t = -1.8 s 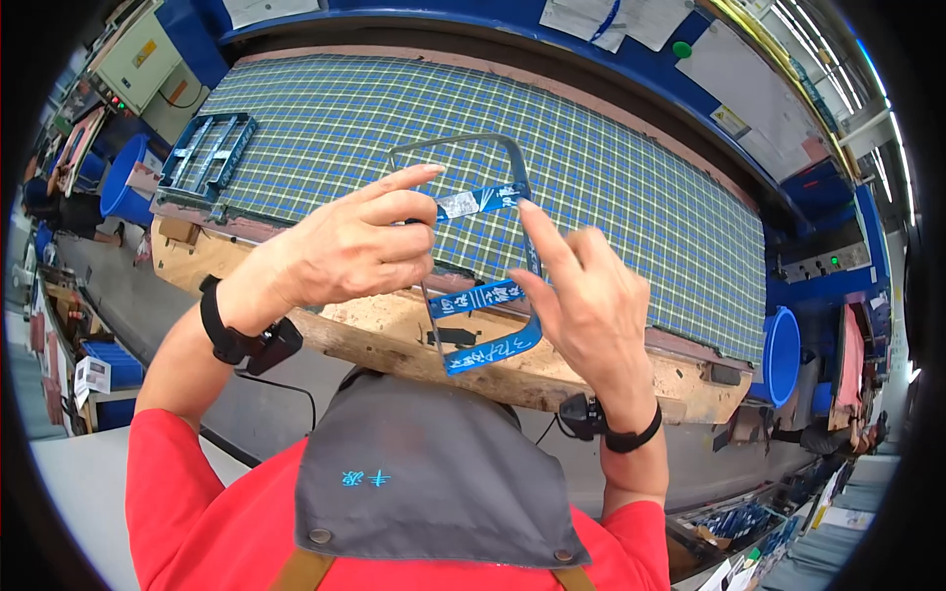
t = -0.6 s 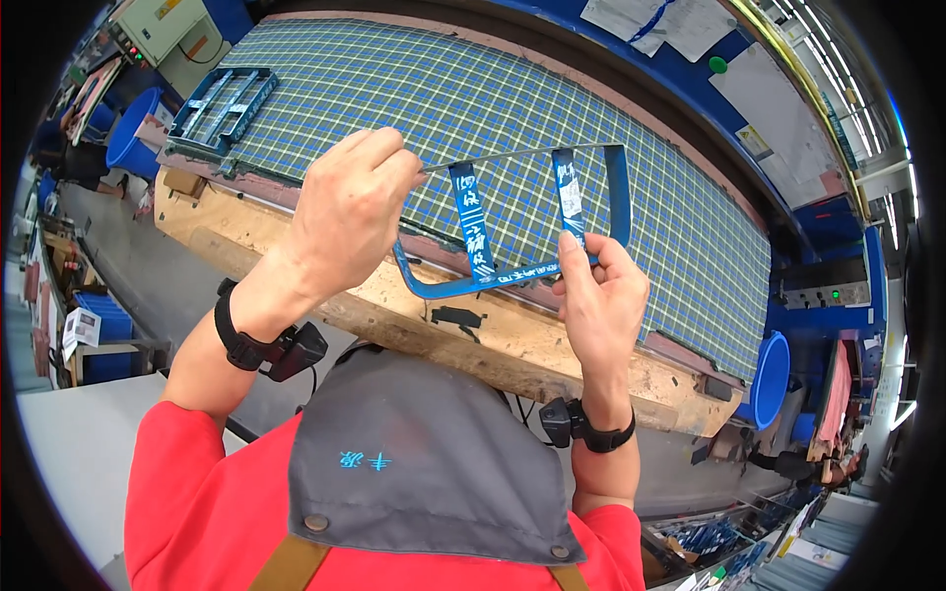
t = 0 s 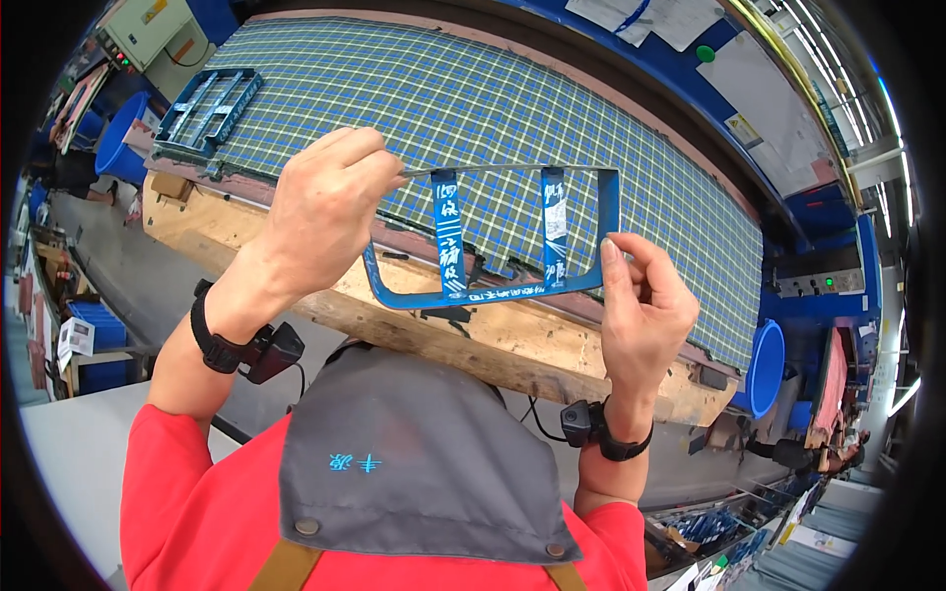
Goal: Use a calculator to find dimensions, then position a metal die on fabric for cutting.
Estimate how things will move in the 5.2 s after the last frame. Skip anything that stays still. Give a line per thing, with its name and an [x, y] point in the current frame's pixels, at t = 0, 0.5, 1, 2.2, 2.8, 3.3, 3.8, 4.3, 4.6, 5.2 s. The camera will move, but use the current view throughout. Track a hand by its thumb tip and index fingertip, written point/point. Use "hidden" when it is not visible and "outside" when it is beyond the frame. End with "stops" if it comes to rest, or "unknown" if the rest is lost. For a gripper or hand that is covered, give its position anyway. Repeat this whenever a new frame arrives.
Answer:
small blue metal cutting die: [495, 233] [495, 239] [485, 235] [462, 182] [462, 194] [461, 190] [468, 165] [322, 59] [262, 39] [250, 50]
left hand: [382, 181]/[390, 172] [388, 182]/[388, 175] [391, 177]/[388, 173] [392, 216]/[384, 159] [395, 220]/[398, 165] [405, 226]/[406, 167] [288, 196]/[280, 161] [165, 134]/[167, 126] [167, 103]/[172, 98] [203, 70]/[214, 58]
right hand: [606, 251]/[613, 239] [613, 244]/[622, 229] [568, 280]/[577, 256] [461, 235]/[471, 235] [457, 241]/[465, 237] [462, 244]/[470, 241] [473, 224]/[481, 220] [334, 100]/[349, 93] [257, 60]/[272, 51] [243, 74]/[245, 72]

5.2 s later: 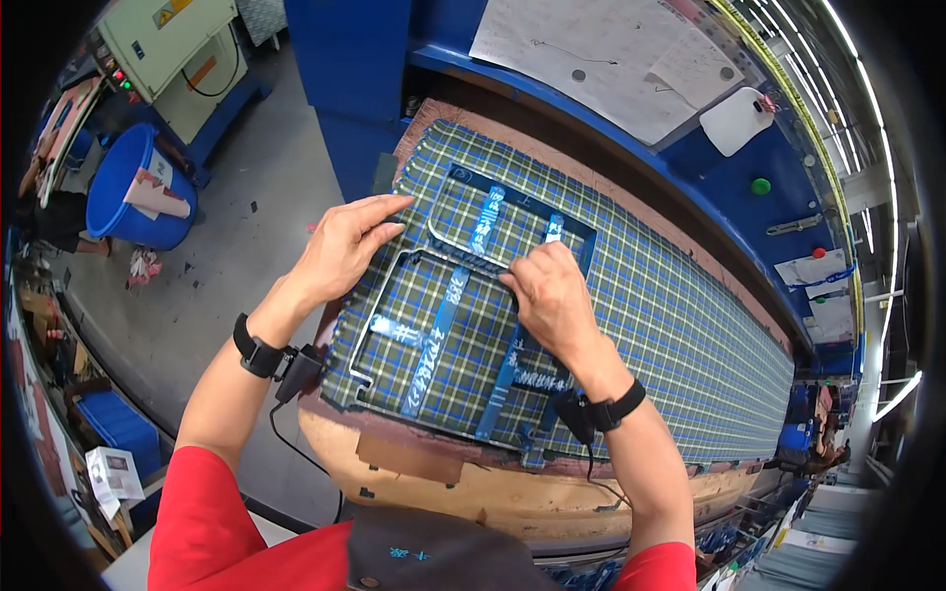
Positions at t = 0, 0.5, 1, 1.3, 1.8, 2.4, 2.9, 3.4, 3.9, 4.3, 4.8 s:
small blue metal cutting die: [511, 226] [502, 234] [502, 237] [500, 241] [499, 241] [540, 175] [513, 169] [510, 170] [506, 172] [516, 172] [509, 167]
left hand: [396, 225]/[408, 198] [423, 228]/[436, 195] [426, 198]/[439, 172] [441, 166]/[439, 161] [434, 173]/[433, 168] [443, 178]/[435, 170] [446, 179]/[436, 171] [442, 179]/[434, 172] [440, 179]/[433, 171] [436, 182]/[459, 159] [435, 179]/[457, 123]
right hand: [508, 278]/[521, 282] [491, 291]/[510, 291] [541, 257]/[548, 243] [530, 257]/[557, 230] [528, 254]/[556, 234] [578, 194]/[599, 185] [549, 183]/[567, 173] [549, 182]/[566, 170] [546, 185]/[560, 165] [594, 171]/[599, 170] [516, 216]/[533, 217]

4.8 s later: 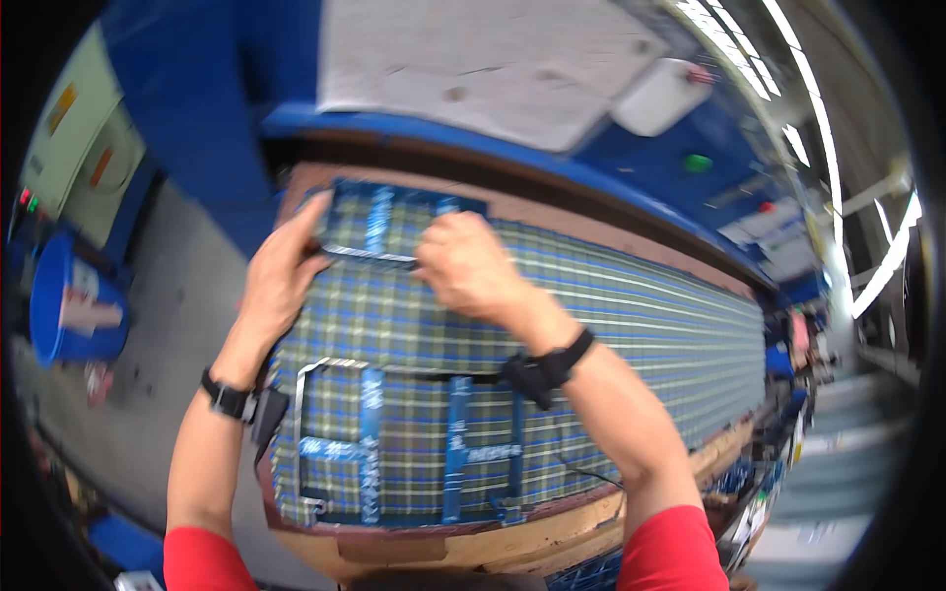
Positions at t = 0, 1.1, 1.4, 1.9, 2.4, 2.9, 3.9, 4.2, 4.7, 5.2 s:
small blue metal cutting die: [399, 225] [694, 515] [687, 542] [702, 549] [726, 553] [745, 540] [746, 553] [738, 565] [738, 573] [714, 577]
right hand: [420, 276]/[439, 272] [676, 546]/[676, 545] [676, 562]/[670, 566] [707, 553]/[703, 553] [730, 548]/[732, 550] [746, 541]/[746, 541] [754, 543]/[755, 545] [745, 554]/[747, 554] [738, 578]/[739, 582] [729, 566]/[729, 569]

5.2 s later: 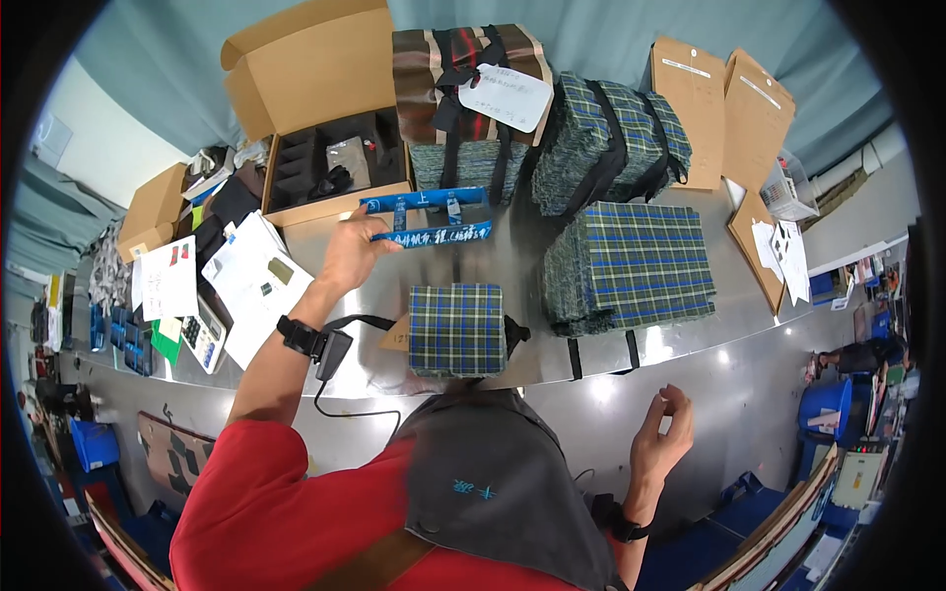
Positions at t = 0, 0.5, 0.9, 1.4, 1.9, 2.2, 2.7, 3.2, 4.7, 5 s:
small blue metal cutting die: [426, 219] [439, 238] [420, 228] hidden hidden hidden hidden hidden hidden hidden
left hand: [395, 246]/[390, 243] [418, 268]/[414, 263] [293, 214]/[298, 199] [703, 321]/[683, 339] [802, 354]/[793, 359] [820, 412]/[816, 412] [836, 408]/[834, 407] [846, 453]/[845, 450] [819, 506]/[814, 510] [815, 516]/[808, 519]
right hand: [663, 399]/[669, 391] [630, 443]/[640, 432] [648, 452]/[661, 445] [727, 512]/[722, 513] [759, 514]/[757, 515] [783, 507]/[781, 509] [800, 502]/[797, 500] [795, 525]/[792, 527] [801, 478]/[799, 479] [801, 476]/[799, 479]

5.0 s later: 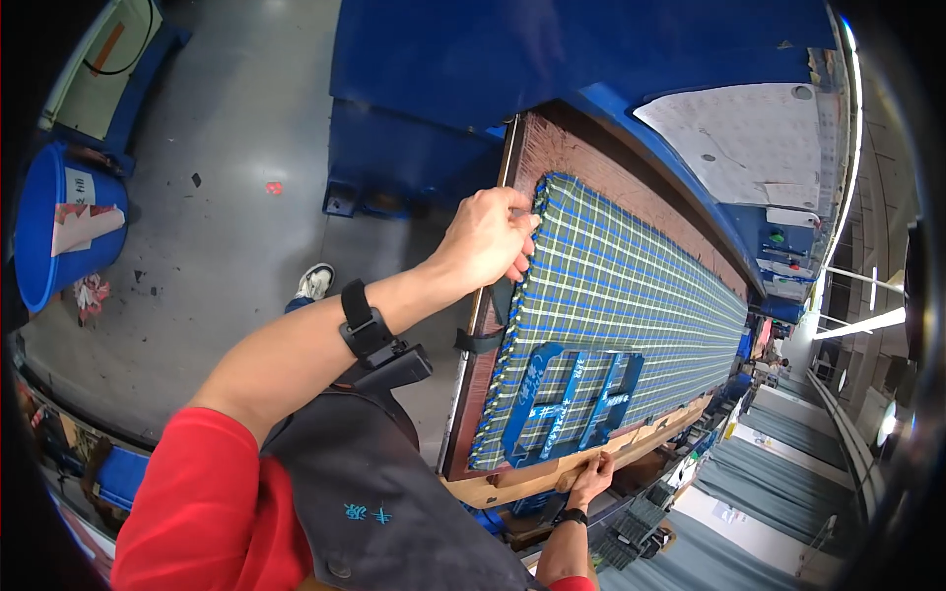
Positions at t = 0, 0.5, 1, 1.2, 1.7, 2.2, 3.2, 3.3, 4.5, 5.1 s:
left hand: [538, 222]/[530, 208] [561, 236]/[563, 222] [548, 275]/[568, 240] [564, 216]/[561, 170] [578, 249]/[585, 239] [571, 283]/[575, 276] [545, 239]/[573, 224] [545, 237]/[573, 223] [479, 423]/[500, 407] [482, 425]/[485, 407]
right hand: [596, 457]/[600, 453] [595, 463]/[597, 460] [594, 467]/[596, 464] [593, 468]/[595, 465] [592, 469]/[593, 466] [592, 469]/[592, 466] [590, 465]/[591, 463] [592, 463]/[593, 460] [639, 417]/[645, 398] [603, 383]/[620, 353]

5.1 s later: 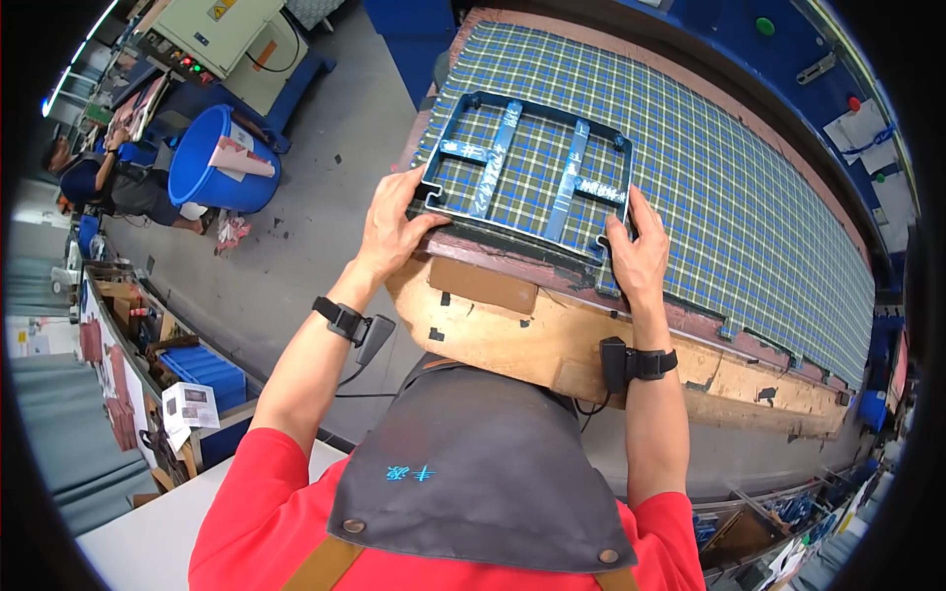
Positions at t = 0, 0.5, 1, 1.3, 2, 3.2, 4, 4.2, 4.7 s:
left hand: [441, 218]/[426, 167] [452, 217]/[437, 162] [455, 220]/[433, 165] [449, 219]/[437, 164] [443, 220]/[429, 162] [442, 217]/[430, 161] [445, 224]/[426, 163] [444, 227]/[427, 165] [432, 236]/[427, 176]
right hand: [614, 218]/[633, 187] [630, 223]/[645, 191] [637, 224]/[652, 192] [628, 228]/[643, 194] [622, 226]/[638, 190] [617, 227]/[634, 190] [618, 232]/[638, 195] [618, 235]/[638, 198] [621, 247]/[638, 203]

